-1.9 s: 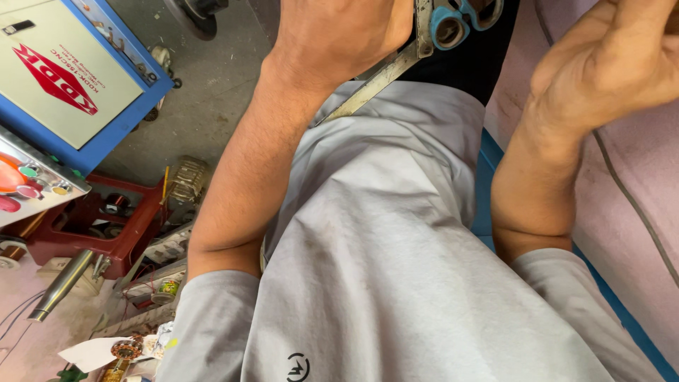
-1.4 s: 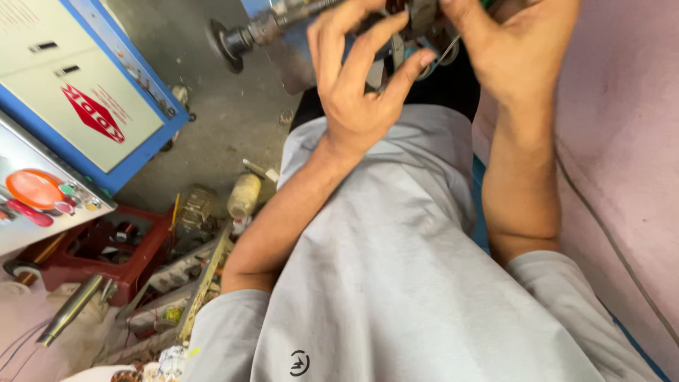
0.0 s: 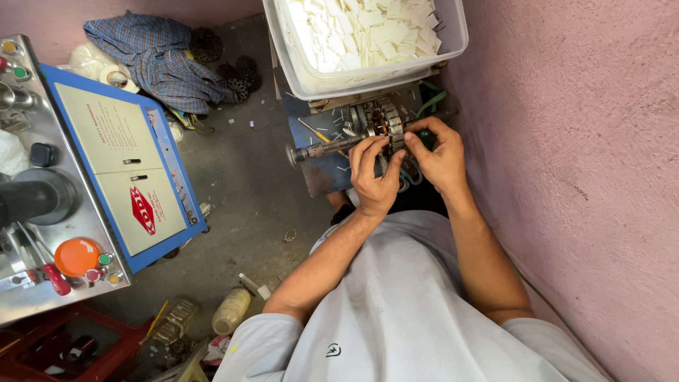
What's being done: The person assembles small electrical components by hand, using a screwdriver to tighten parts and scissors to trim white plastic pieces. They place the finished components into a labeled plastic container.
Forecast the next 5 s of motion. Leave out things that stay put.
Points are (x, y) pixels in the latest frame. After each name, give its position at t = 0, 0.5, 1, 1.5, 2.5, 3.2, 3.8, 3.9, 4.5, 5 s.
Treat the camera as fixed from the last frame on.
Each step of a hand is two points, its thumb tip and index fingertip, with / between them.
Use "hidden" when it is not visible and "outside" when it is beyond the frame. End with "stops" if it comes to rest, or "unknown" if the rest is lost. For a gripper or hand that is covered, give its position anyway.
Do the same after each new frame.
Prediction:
green-handled screwdriver: (423, 139) (422, 139) (422, 137) (472, 143) (450, 127) (468, 127) (446, 157) (449, 155) (425, 143) (424, 137)
left hand: (403, 152)/(387, 139) (403, 150)/(385, 136) (403, 151)/(387, 136) (401, 153)/(385, 140) (385, 148)/(392, 114) (379, 156)/(382, 115) (381, 154)/(384, 112) (382, 151)/(384, 111) (372, 150)/(380, 111) (373, 148)/(382, 109)
right hand: (407, 134)/(409, 129) (406, 136)/(408, 129) (405, 133)/(410, 129) (461, 123)/(464, 122) (426, 141)/(488, 119) (439, 140)/(451, 126) (423, 159)/(429, 151) (423, 155)/(428, 151) (409, 142)/(409, 136) (407, 137)/(407, 134)

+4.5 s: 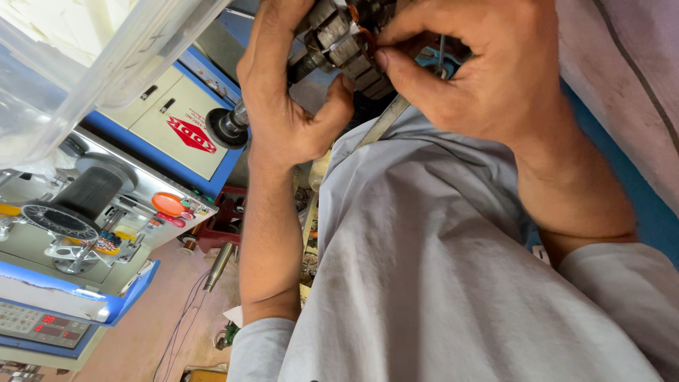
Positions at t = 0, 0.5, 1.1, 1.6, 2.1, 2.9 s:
green-handled screwdriver: (442, 42) (438, 28) (436, 25) (434, 27) (465, 44) (514, 72)
left hand: (337, 84)/(312, 2) (338, 79)/outside (353, 73)/outside (340, 61)/(332, 0) (314, 37)/outside (353, 84)/(292, 5)
right hand: (403, 51)/(398, 43) (396, 43)/(390, 40) (381, 32)/(382, 26) (374, 24)/(370, 12) (419, 11)/(431, 26) (465, 65)/(484, 43)

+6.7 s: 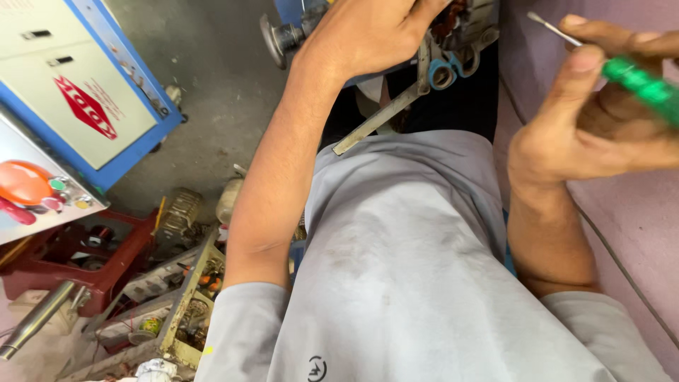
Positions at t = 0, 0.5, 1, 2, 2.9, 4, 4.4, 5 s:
green-handled screwdriver: (621, 72) outside outside (453, 151) hidden (424, 188) (427, 186) (449, 168)
blue-handled scissors: (437, 53) (437, 53) (437, 53) (437, 53) (423, 37) (376, 154) (378, 149) (401, 127)
copper-wound motor stator: (456, 19) outside stops
small white insulation piece: hidden hidden hidden (415, 159) (354, 162) (261, 127) (267, 120) (274, 122)
left hand: (426, 3)/(419, 16) (442, 12)/outside (353, 145)/(350, 120) (418, 169)/(405, 160) (359, 171)/(349, 143) (271, 134)/(252, 107) (276, 127)/(258, 103) (277, 119)/(260, 110)
right hand: (572, 63)/outside outside outside (415, 155)/(429, 145) (448, 81)/(454, 48) (382, 209)/(378, 177) (384, 207)/(382, 172) (401, 184)/(400, 158)

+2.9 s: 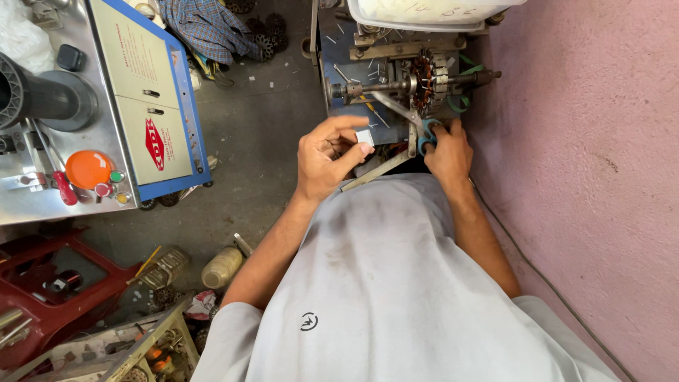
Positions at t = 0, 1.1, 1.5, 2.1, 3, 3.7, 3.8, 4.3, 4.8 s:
green-handled screwdriver: hidden (405, 178) (407, 176) (422, 168) (410, 178) (410, 184) (410, 184) (415, 186) (423, 181)
blue-handled scissors: (413, 118) (375, 152) (377, 148) (393, 138) (378, 149) (377, 153) (376, 153) (381, 155) (391, 152)
small white insulation piece: (364, 138) (325, 89) (328, 88) (330, 93) (328, 90) (326, 101) (326, 101) (334, 101) (339, 98)
left hand: (366, 145)/(363, 125) (329, 93)/(324, 78) (331, 92)/(326, 79) (333, 90)/(325, 86) (329, 92)/(325, 83) (327, 104)/(324, 95) (327, 105)/(324, 95) (333, 105)/(330, 96) (340, 100)/(337, 91)
right hand: (427, 146)/(432, 127) (375, 190)/(375, 171) (376, 187)/(378, 168) (390, 176)/(391, 162) (379, 192)/(380, 171) (378, 196)/(380, 177) (378, 197)/(380, 179) (383, 199)/(385, 180) (393, 194)/(394, 177)

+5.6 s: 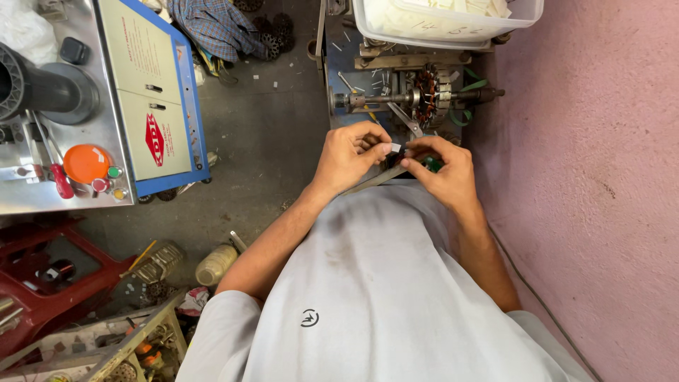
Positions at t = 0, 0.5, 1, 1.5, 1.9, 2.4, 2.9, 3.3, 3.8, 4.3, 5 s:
green-handled screwdriver: (432, 164) (451, 186) (436, 175) (417, 204) (412, 204) (427, 197) (432, 185) (436, 175) (431, 187) (436, 190) (441, 183)
blue-handled scissors: (414, 127) (417, 127) (409, 147) (388, 174) (379, 169) (395, 165) (420, 129) (424, 135) stops
small white insulation piece: (395, 147) (364, 122) (334, 114) (323, 110) (326, 113) (332, 112) (379, 138) (400, 159) (408, 169) (407, 167) (414, 166)
left hand: (390, 145)/(388, 142) (362, 126)/(368, 113) (337, 116)/(337, 106) (325, 112)/(324, 102) (330, 115)/(329, 105) (335, 112)/(332, 104) (369, 136)/(372, 127) (394, 157)/(396, 149) (402, 169)/(406, 162) (402, 166)/(404, 156) (411, 163)/(411, 159)
right hand: (405, 161)/(411, 146) (419, 164)/(432, 144) (418, 176)/(421, 160) (391, 219)/(386, 197) (379, 213)/(378, 194) (390, 207)/(391, 188) (426, 158)/(432, 148) (407, 166)/(412, 153) (411, 170)/(416, 167) (412, 169)/(417, 164) (416, 166)/(423, 162)

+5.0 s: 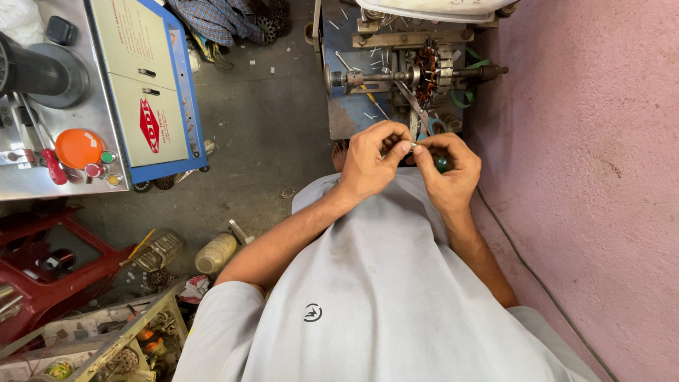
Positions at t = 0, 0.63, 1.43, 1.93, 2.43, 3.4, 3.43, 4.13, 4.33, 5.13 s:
green-handled screwdriver: (441, 162) (452, 170) (459, 177) (469, 154) (476, 117) (470, 117) (470, 116) (478, 100) (479, 91) hidden
copper-wound motor stator: (435, 73) (435, 73) (435, 73) (435, 73) (440, 84) (439, 73) (439, 73) (440, 72) (441, 72) (437, 88)
small white insulation piece: (414, 145) (423, 156) (427, 155) (439, 135) (450, 90) (445, 87) (445, 86) (447, 80) hidden hidden
left hand: (410, 143)/(410, 139) (418, 155)/(421, 152) (420, 158)/(424, 151) (432, 140)/(437, 131) (426, 90)/(443, 65) (424, 90)/(445, 60) (423, 90)/(445, 60) (429, 88)/(446, 60) (430, 86)/(447, 58) (424, 88)/(430, 73)
right hand: (415, 146)/(422, 141) (426, 151)/(433, 141) (429, 158)/(434, 150) (435, 141)/(443, 131) (448, 95)/(462, 87) (443, 94)/(454, 86) (444, 94)/(454, 86) (452, 88)/(458, 78) stops

